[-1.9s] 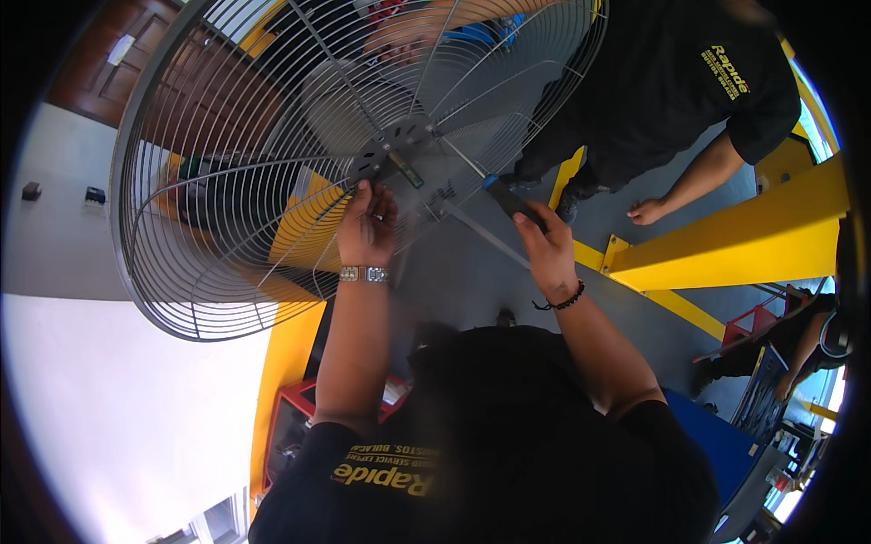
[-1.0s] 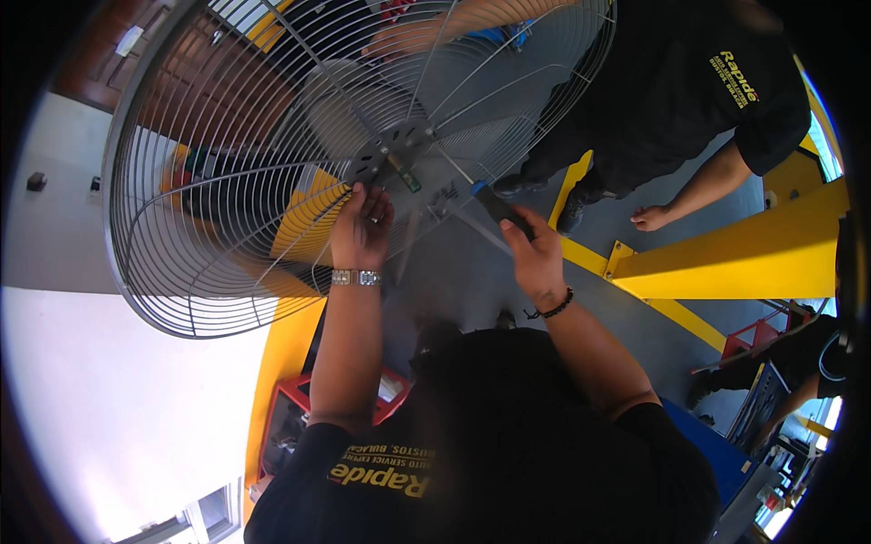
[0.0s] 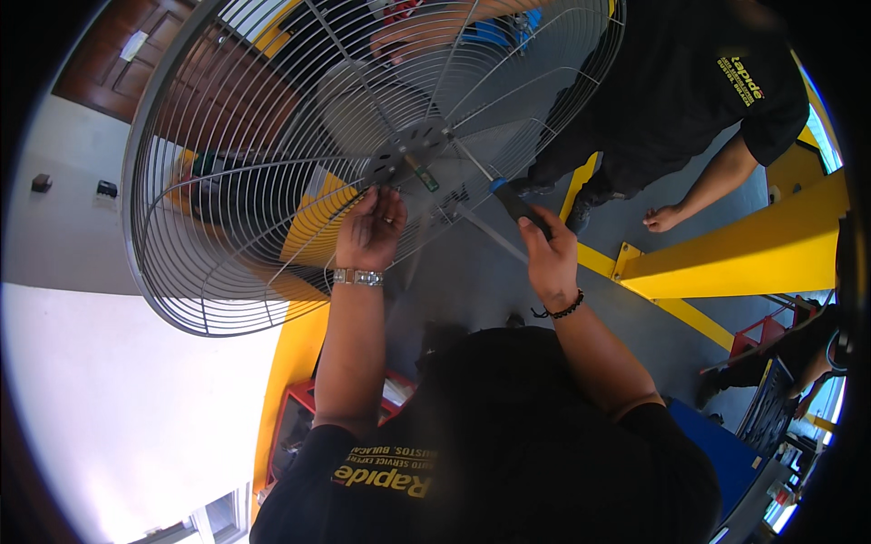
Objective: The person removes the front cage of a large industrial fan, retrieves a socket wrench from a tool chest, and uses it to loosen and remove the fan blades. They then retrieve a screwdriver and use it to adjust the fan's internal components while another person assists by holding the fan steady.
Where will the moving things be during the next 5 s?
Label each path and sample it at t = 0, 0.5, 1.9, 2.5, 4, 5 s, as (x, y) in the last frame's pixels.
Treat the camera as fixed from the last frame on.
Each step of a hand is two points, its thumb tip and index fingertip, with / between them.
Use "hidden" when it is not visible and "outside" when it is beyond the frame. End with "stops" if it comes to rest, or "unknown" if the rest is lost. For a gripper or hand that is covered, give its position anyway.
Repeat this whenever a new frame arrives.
right hand: (522, 219)/(523, 212) (521, 219)/(523, 212) (535, 208)/(531, 194) (532, 209)/(538, 188) (540, 209)/(537, 194) (529, 209)/(530, 196)

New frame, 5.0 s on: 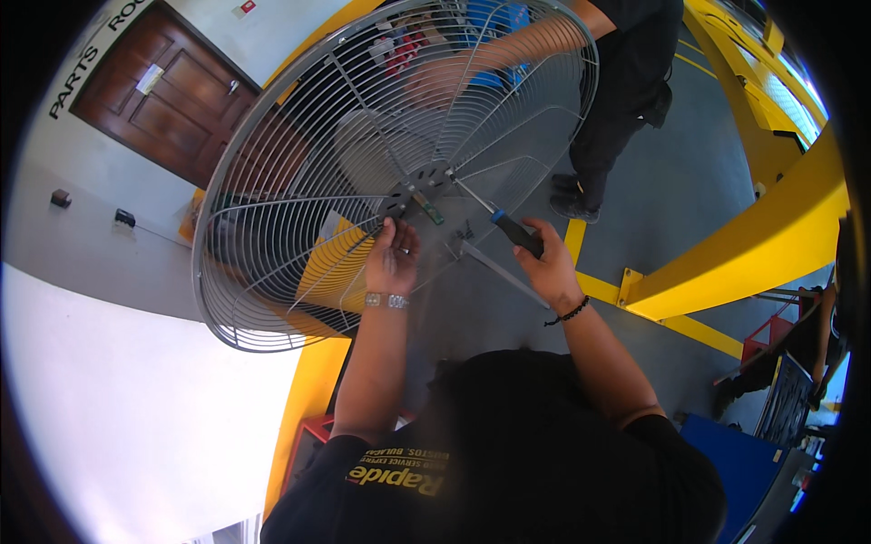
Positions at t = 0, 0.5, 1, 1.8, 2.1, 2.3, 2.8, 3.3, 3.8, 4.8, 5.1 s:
round wire fan guard: (406, 185) (406, 184) (404, 186) (402, 187) (401, 184) (400, 180) (399, 181) (417, 190) (421, 192) (430, 200) (432, 194)
left hand: (386, 220)/(391, 226) (388, 225)/(392, 227) (390, 224)/(394, 228) (388, 227)/(392, 228) (389, 228)/(391, 230) (388, 228)/(393, 229) (388, 222)/(389, 225) (399, 231)/(400, 230) (403, 236)/(406, 236) (411, 360)/(354, 349) (304, 325)/(284, 308)
right hand: (524, 235)/(525, 225) (513, 232)/(509, 242) (512, 234)/(509, 241) (511, 235)/(506, 242) (512, 235)/(508, 244) (511, 234)/(507, 243) (508, 231)/(503, 239) (507, 237)/(500, 240) (506, 233)/(497, 238) (513, 233)/(504, 229) (517, 227)/(516, 215)

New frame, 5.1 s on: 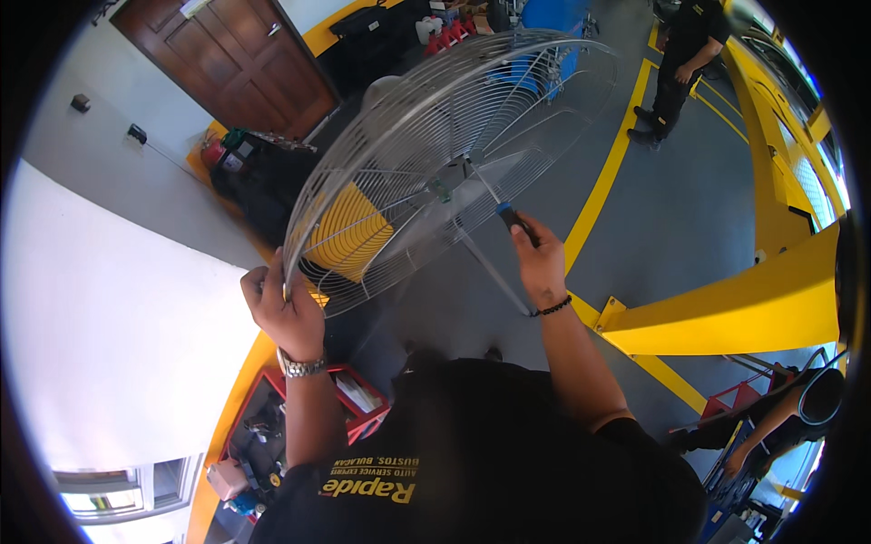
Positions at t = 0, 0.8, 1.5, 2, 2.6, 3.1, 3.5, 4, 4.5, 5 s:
round wire fan guard: (446, 174) (443, 170) (441, 169) (439, 166) (438, 161) (443, 162) (434, 166) (434, 172) (468, 266) (522, 385)
black and blue screwdriver: (505, 211) (504, 209) (512, 206) (506, 205) (505, 209) (509, 210) (500, 209) (505, 216) (490, 341) hidden
left hand: (293, 268)/(278, 247) (281, 151)/(281, 114) (297, 100)/(359, 39) (304, 85)/(369, 28) (314, 82)/(389, 21) (328, 75)/(416, 15) (311, 74)/(389, 14) (326, 76)/(412, 21) (315, 301)/(403, 287) (433, 484)/(495, 509)
right hand: (519, 225)/(522, 215) (528, 236)/(526, 226) (552, 232)/(545, 219) (537, 230)/(535, 224) (534, 238)/(539, 227) (538, 242)/(545, 225) (529, 235)/(530, 228) (534, 238)/(536, 229) (487, 342)/(495, 315) (536, 406)/(541, 400)

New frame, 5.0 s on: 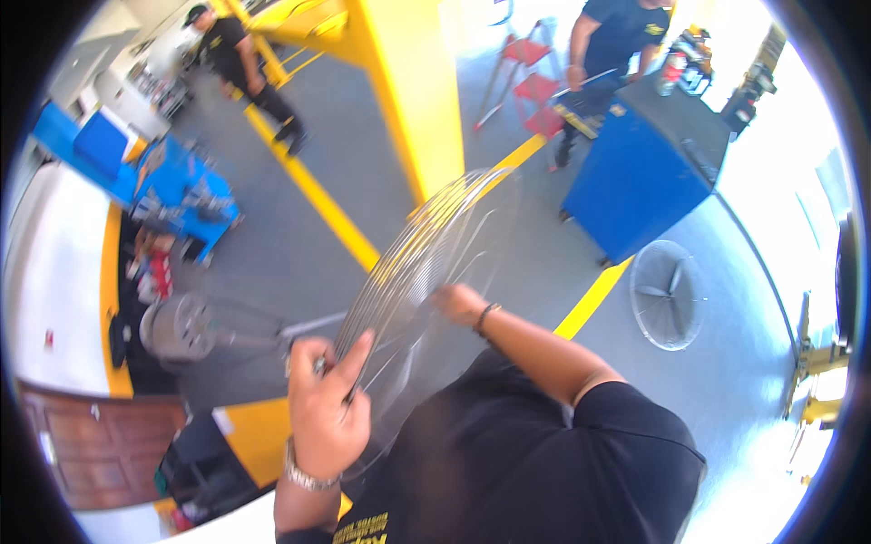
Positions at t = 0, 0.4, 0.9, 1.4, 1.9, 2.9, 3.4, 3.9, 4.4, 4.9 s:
round wire fan guard: (408, 313) (487, 288) (581, 290) (534, 380) (631, 377) (662, 394) (661, 391) (658, 428) (676, 450) (724, 385)
green hand brush: hidden hidden hidden hidden hidden hidden hidden hidden (430, 521) (504, 484)
left hand: (350, 395)/(368, 338) (462, 335)/(463, 275) (516, 326)/(529, 296) (565, 359)/(580, 345) (653, 376)/(655, 370) (636, 426)/(625, 433) (520, 536)/(518, 529) outside/(419, 541) (450, 519)/(442, 520) (505, 494)/(492, 499)
right hand: (432, 303)/(432, 298) (485, 295)/(484, 296) (599, 217)/(594, 211) (595, 335)/(590, 336) (671, 361)/(663, 354) (698, 368)/(692, 350) (714, 376)/(707, 358) (729, 423)/(729, 404) (737, 436)/(739, 430) (760, 380)/(763, 374)

